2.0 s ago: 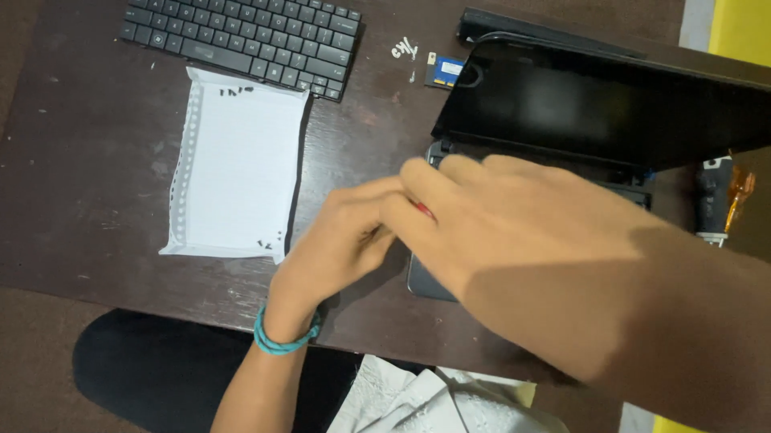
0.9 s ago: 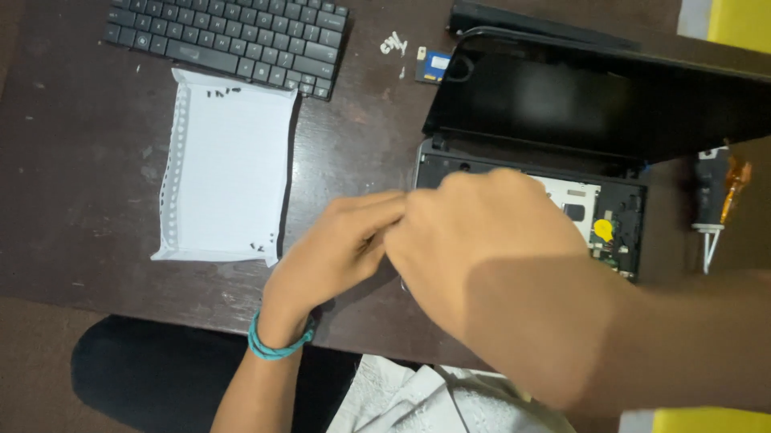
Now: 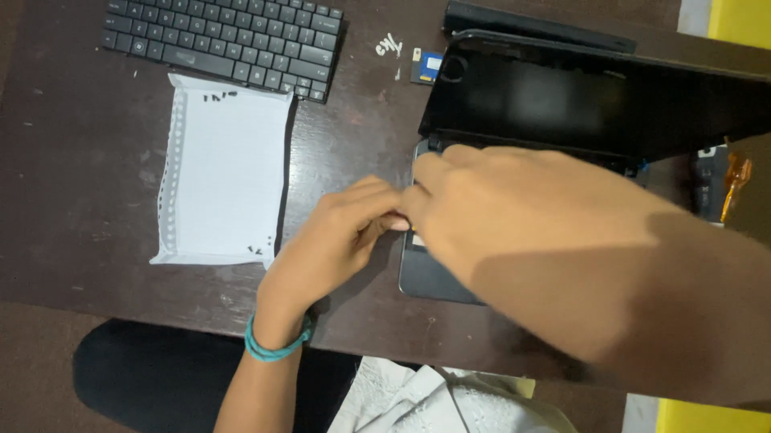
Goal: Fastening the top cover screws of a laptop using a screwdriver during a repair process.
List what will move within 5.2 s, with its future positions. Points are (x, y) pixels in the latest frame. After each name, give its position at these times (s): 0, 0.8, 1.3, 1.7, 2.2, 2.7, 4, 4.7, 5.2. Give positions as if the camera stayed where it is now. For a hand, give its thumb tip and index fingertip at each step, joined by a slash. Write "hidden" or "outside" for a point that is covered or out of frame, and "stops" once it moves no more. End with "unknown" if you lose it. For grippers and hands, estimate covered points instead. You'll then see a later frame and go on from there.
yellow screwdriver with red cap: hidden (556, 248) (549, 248) (504, 215) (501, 205) (496, 208) hidden (418, 226) (435, 238)
left hand: (380, 224)/(402, 230) (387, 234)/(409, 227) (367, 236)/(371, 237) (205, 135)/(199, 107) (219, 132)/(219, 113) (214, 123)/(215, 92) (390, 221)/(398, 239) (408, 220)/(422, 224) (406, 232)/(425, 242)
right hand: (481, 235)/(459, 235) (603, 263)/(554, 226) (571, 265)/(534, 237) (494, 244)/(479, 223) (488, 230)/(476, 189) (485, 231)/(469, 189) (418, 245)/(414, 247) (404, 284)/(395, 236) (441, 227)/(427, 257)

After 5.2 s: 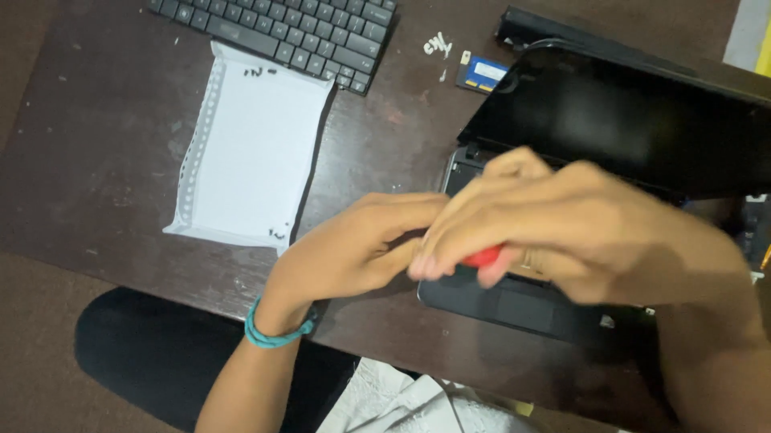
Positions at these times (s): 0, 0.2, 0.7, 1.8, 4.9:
left hand: (446, 243)/(461, 255) (455, 249)/(469, 252) (448, 254)/(464, 248) (478, 250)/(420, 248) (454, 237)/(449, 236)
right hand: (489, 244)/(467, 273) (483, 278)/(447, 261) (505, 243)/(486, 307) (502, 258)/(443, 246) unknown

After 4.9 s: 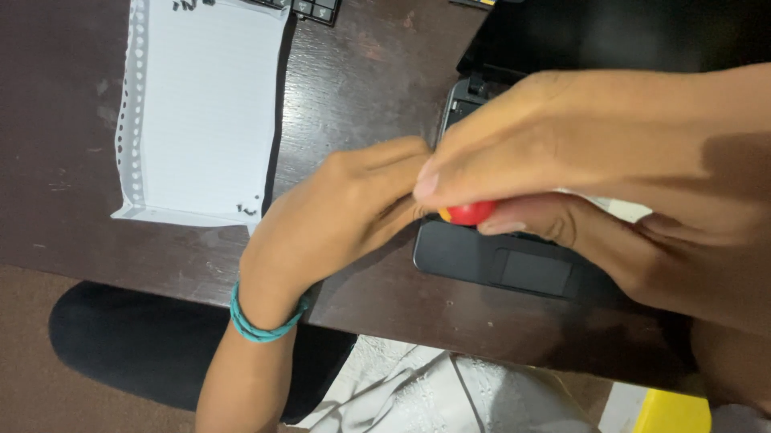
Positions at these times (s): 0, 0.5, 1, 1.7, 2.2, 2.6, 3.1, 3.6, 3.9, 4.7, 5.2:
yellow screwdriver with red cap: hidden hidden (480, 204) (468, 235) hidden hidden hidden hidden hidden hidden hidden
left hand: (445, 200)/(440, 198) (427, 197)/(440, 203) (417, 194)/(432, 207) (431, 205)/(449, 200) (435, 213)/(451, 210) (405, 198)/(410, 212) (406, 199)/(406, 210) (410, 208)/(405, 227) (404, 197)/(381, 210) (400, 213)/(432, 201) (152, 31)/outside

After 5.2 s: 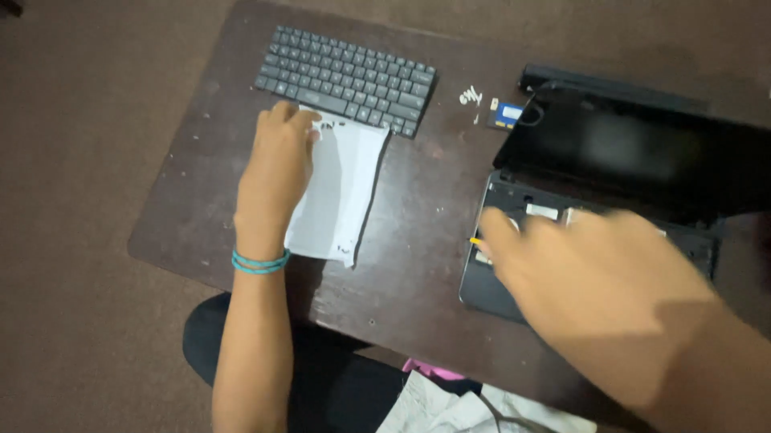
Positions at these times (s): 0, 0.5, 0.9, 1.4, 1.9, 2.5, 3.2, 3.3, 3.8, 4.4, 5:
yellow screwdriver with red cap: hidden (602, 264) (656, 267) (667, 288) (679, 317) (662, 297) (584, 200) (585, 196) (582, 201) (530, 190) (549, 185)
left hand: (313, 137)/(321, 122) (307, 134)/(315, 130) (500, 260)/(503, 254) (521, 286)/(523, 277) (531, 284)/(535, 276) (524, 273)/(535, 259) (509, 247)/(502, 205) (507, 246)/(502, 205) (502, 243)/(501, 201) (498, 241)/(500, 200) (524, 202)/(524, 203)
right hand: (517, 258)/(532, 263) (602, 281)/(595, 265) (629, 283)/(638, 258) (675, 299)/(665, 275) (678, 330)/(678, 310) (638, 305)/(658, 278) (551, 209)/(555, 186) (553, 205)/(555, 183) (548, 210)/(550, 187) (517, 204)/(526, 175) (548, 203)/(548, 171)

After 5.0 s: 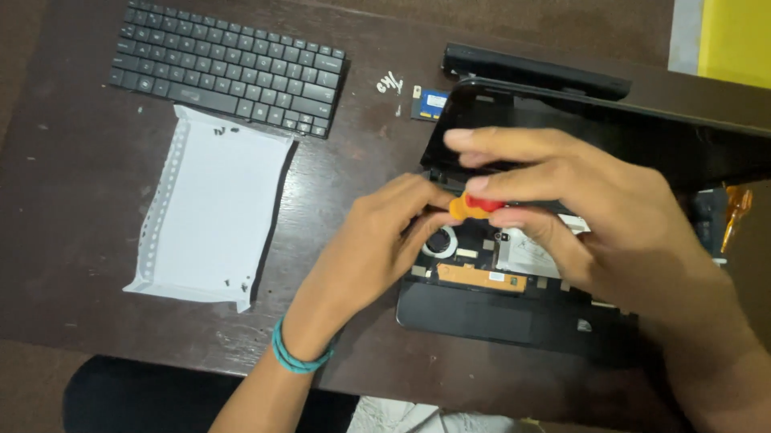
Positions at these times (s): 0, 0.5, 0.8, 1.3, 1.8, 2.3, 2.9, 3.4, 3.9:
left hand: (451, 218)/(452, 218) (432, 220)/(468, 190) (460, 219)/(468, 190) (438, 218)/(472, 194) (436, 218)/(469, 189) (436, 224)/(475, 192) (440, 215)/(470, 191) (442, 210)/(467, 197) (392, 212)/(423, 179)
right hand: (476, 228)/(471, 189) (469, 241)/(452, 176) (438, 234)/(472, 180) (457, 230)/(484, 175) (460, 204)/(466, 184) (463, 235)/(452, 195) (433, 230)/(472, 187) (435, 221)/(498, 201) (427, 208)/(462, 193)

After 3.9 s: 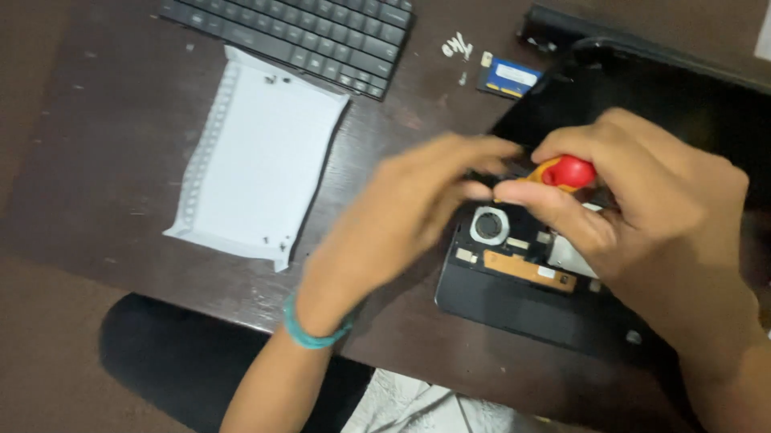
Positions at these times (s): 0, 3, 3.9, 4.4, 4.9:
yellow screwdriver with red cap: (554, 176) (708, 314) (662, 211) (625, 208) (634, 199)
left hand: (449, 184)/(493, 150) (503, 281)/(492, 170) (532, 231)/(536, 193) (539, 233)/(541, 194) (563, 227)/(579, 186)
right hand: (495, 184)/(537, 171) outside/(707, 246) (612, 221)/(662, 182) (571, 224)/(601, 204) (596, 220)/(651, 187)

